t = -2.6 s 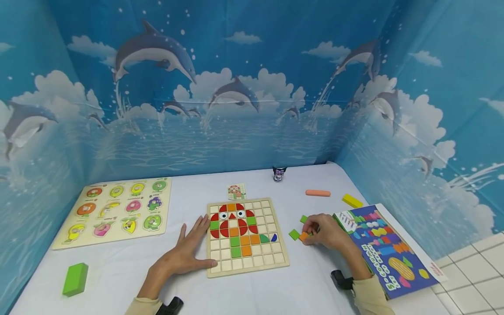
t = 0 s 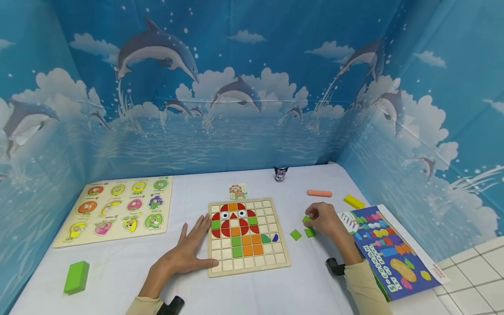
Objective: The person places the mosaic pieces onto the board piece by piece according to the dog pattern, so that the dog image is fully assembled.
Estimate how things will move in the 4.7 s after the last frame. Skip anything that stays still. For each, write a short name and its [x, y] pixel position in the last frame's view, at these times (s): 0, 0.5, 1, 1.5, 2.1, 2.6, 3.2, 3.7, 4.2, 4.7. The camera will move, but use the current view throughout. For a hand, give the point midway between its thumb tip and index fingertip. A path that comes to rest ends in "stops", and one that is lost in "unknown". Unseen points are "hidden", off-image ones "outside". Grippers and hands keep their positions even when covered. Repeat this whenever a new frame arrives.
green square tile: [306, 220] [302, 220] [282, 232] [269, 248] stops
green square tile: [295, 234] [295, 234] [295, 234] hidden hidden [294, 236] [291, 237] [292, 238] [272, 243] [240, 262]
right hand: [313, 220] [310, 220] [290, 229] [276, 245] [291, 234] [304, 235] [301, 236] [301, 236] [282, 239] [250, 259]

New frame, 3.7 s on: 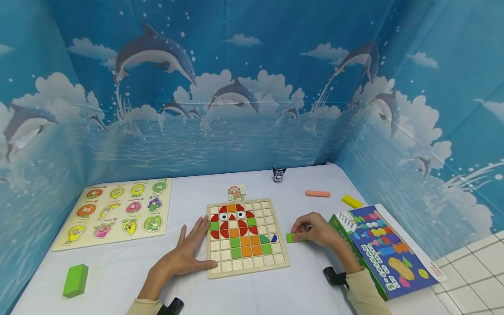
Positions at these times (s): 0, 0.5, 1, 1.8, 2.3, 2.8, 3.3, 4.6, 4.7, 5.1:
green square tile: [291, 238] [271, 243] [239, 262] stops
green square tile: [308, 234] [308, 234] [308, 234] [308, 234] [306, 235] [305, 236] [272, 254] [268, 259] stops
right hand: [300, 236] [281, 240] [248, 260] [255, 252] [310, 232] [312, 237] [278, 249] [272, 242] [267, 239] [251, 229]

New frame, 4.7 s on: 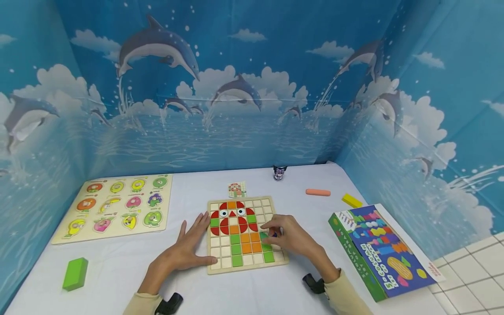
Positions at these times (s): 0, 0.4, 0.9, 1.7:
right hand: [267, 236] [251, 226] [240, 230] unknown

